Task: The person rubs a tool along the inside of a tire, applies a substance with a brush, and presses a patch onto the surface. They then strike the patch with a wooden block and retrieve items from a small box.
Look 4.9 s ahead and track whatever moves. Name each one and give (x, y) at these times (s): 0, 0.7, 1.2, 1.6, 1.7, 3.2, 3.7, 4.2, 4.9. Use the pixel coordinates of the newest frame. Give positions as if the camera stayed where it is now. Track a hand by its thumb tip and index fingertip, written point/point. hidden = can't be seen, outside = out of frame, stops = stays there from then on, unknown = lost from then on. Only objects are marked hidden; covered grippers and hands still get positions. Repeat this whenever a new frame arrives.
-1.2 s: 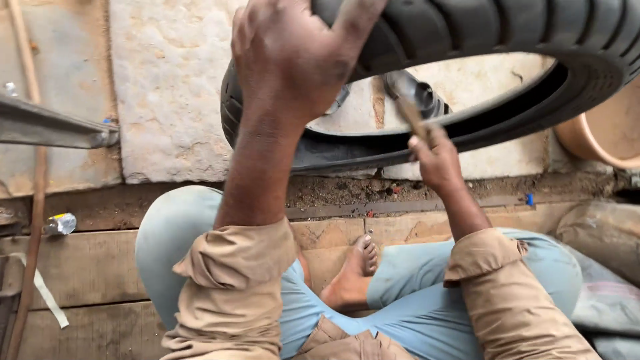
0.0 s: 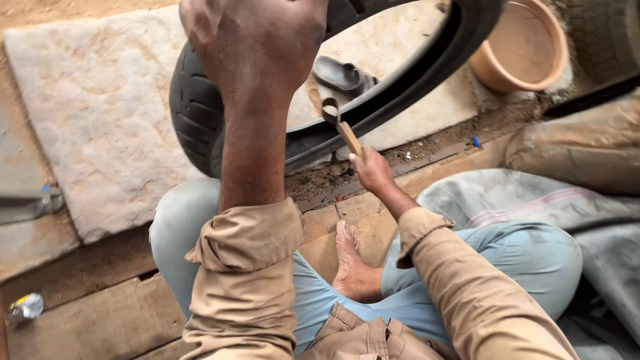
black motorcycle tire: hidden (478, 53) (608, 102) (583, 105) (584, 100) (419, 35) (357, 64) (308, 88) (323, 101)
wooden-handled scraper tool: (345, 133) (575, 82) (589, 75) (550, 76) (548, 76) (439, 38) (312, 58) (178, 78) (241, 77)
small tan hinged box: hidden (545, 301) (545, 301) (545, 301) (543, 284) (574, 325) (454, 187) (381, 180) (380, 173)
right hand: (351, 154)/(360, 155) (535, 124)/(535, 119) (543, 251)/(546, 250) (507, 302)/(547, 289) (511, 291)/(546, 284) (583, 307)/(573, 304) (471, 175)/(459, 173) (391, 165)/(385, 175) (367, 183)/(396, 142)

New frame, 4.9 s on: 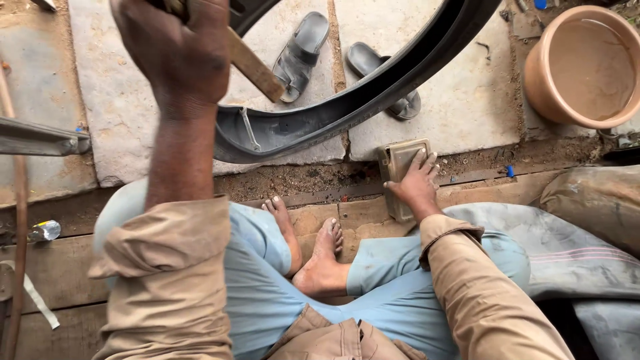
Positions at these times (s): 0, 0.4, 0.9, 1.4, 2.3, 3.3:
black motorcycle tire: (320, 85) (297, 94) (297, 88) (303, 90) (289, 91) outside
wooden-handled scraper tool: (230, 45) (203, 49) (209, 51) (223, 53) (231, 50) (195, 5)
small tan hinged box: (405, 178) (424, 172) stops
left hand: outside/(184, 4) (164, 13)/(170, 12) (174, 18)/(195, 15) (193, 21)/outside outside/(186, 18) outside
right hand: (384, 185)/(427, 148) (492, 164)/(497, 153) (429, 172)/(425, 169) (421, 173)/(420, 164) (405, 158)/(407, 154) (290, 128)/(304, 115)

